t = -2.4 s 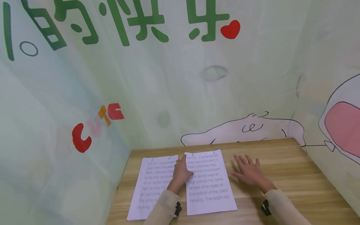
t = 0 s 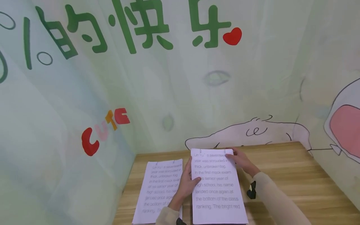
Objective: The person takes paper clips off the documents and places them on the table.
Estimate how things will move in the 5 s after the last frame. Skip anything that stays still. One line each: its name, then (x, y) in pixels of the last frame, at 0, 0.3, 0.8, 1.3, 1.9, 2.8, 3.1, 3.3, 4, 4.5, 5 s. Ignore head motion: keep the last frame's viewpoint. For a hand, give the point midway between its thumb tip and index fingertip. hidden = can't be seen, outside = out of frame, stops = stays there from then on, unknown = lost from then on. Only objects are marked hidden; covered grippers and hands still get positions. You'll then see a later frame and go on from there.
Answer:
stack of printed white paper: (217, 184) (218, 187) (219, 190) (219, 191) (219, 193) (217, 194) stops
paper clip: (225, 152) (228, 153) (227, 153) (227, 154) (228, 154) (236, 157) (240, 161) (241, 166) (242, 169) stops
paper clip: (200, 152) (202, 153) (200, 155) (201, 156) (201, 157) (200, 158) stops
left hand: (189, 166) (189, 167) (190, 170) (190, 171) (189, 172) stops
right hand: (218, 151) (217, 152) (218, 153) (218, 153) (220, 153) (228, 152) (232, 157) (233, 162) (234, 165) (233, 167) (232, 169)

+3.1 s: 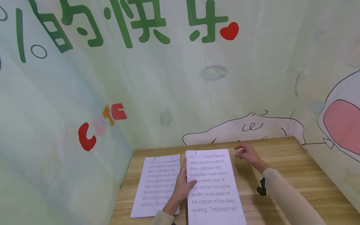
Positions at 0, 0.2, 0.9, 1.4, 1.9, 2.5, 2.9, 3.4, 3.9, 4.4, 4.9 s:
paper clip: (236, 156) (237, 161) (238, 164) (237, 165) (237, 165) (237, 166) (236, 166) (236, 166) (235, 165) hidden hidden
right hand: (228, 152) (229, 157) (230, 160) (229, 162) (228, 163) (228, 164) (226, 163) (227, 165) (226, 161) (220, 146) (208, 147)

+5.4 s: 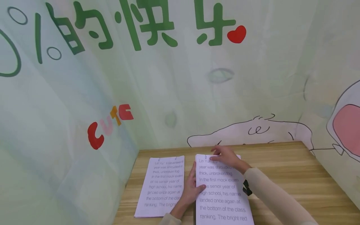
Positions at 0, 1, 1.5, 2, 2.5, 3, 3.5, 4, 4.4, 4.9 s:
stack of printed white paper: (222, 191) (224, 191) (226, 192) (227, 191) (228, 191) (230, 191) (230, 192) (223, 192) stops
paper clip: (206, 157) (209, 158) (210, 157) (210, 156) (212, 154) (213, 154) (215, 153) (225, 152) (228, 154) (233, 154)
left hand: (193, 172) (196, 172) (197, 173) (198, 172) (199, 172) (200, 172) (201, 173) (195, 173) (194, 173) (192, 173)
right hand: (203, 153) (201, 157) (201, 156) (202, 156) (203, 154) (205, 153) (207, 150) (216, 148) (219, 148) (224, 150)

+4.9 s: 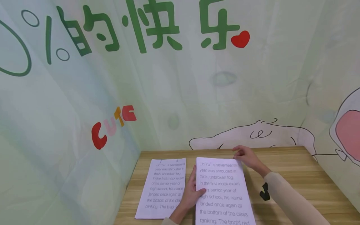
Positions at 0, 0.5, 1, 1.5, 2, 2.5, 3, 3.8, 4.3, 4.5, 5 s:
stack of printed white paper: (223, 194) (219, 193) (219, 193) (218, 193) (220, 192) (219, 191) (219, 192) (214, 189) stops
paper clip: (235, 157) (240, 162) (246, 165) (248, 168) (247, 172) (246, 173) stops
left hand: (193, 175) (190, 176) (190, 175) (189, 175) (190, 175) (190, 175) (189, 175) (188, 171) (186, 172) (185, 171) (179, 171)
right hand: (226, 153) (231, 157) (237, 160) (239, 164) (240, 168) (237, 170) (237, 171) (237, 168) (235, 166) stops

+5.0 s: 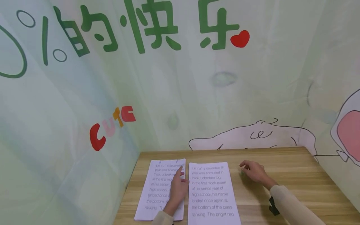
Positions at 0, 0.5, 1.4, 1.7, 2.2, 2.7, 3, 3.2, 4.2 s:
stack of printed white paper: (163, 189) (163, 189) (163, 189) (167, 189) (169, 190) (164, 184) (165, 180) (166, 178) (198, 187)
paper clip: (177, 161) (177, 161) (177, 161) (175, 161) (178, 162) (171, 154) (172, 148) (174, 145) (206, 149)
left hand: (178, 172) (168, 174) (148, 180) (146, 179) (143, 180) (136, 173) (136, 169) (138, 167) (168, 172)
right hand: (233, 167) (233, 167) (234, 167) (234, 167) (232, 166) (228, 165) (227, 165) (227, 164) (225, 160)

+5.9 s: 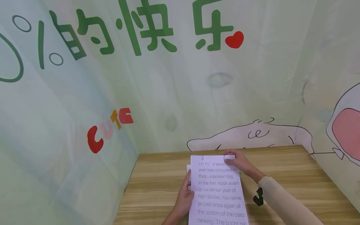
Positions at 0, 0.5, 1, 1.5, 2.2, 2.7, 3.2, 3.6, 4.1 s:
stack of printed white paper: (218, 192) (219, 192) (220, 193) (222, 195) (221, 195) (219, 196) (215, 193) (211, 191) (211, 190)
paper clip: (226, 157) (226, 157) (226, 158) (229, 159) (231, 157) (236, 157) (239, 159) (241, 160) (246, 163)
right hand: (216, 156) (216, 156) (217, 157) (220, 158) (223, 157) (227, 155) (229, 156) (232, 158) (237, 161)

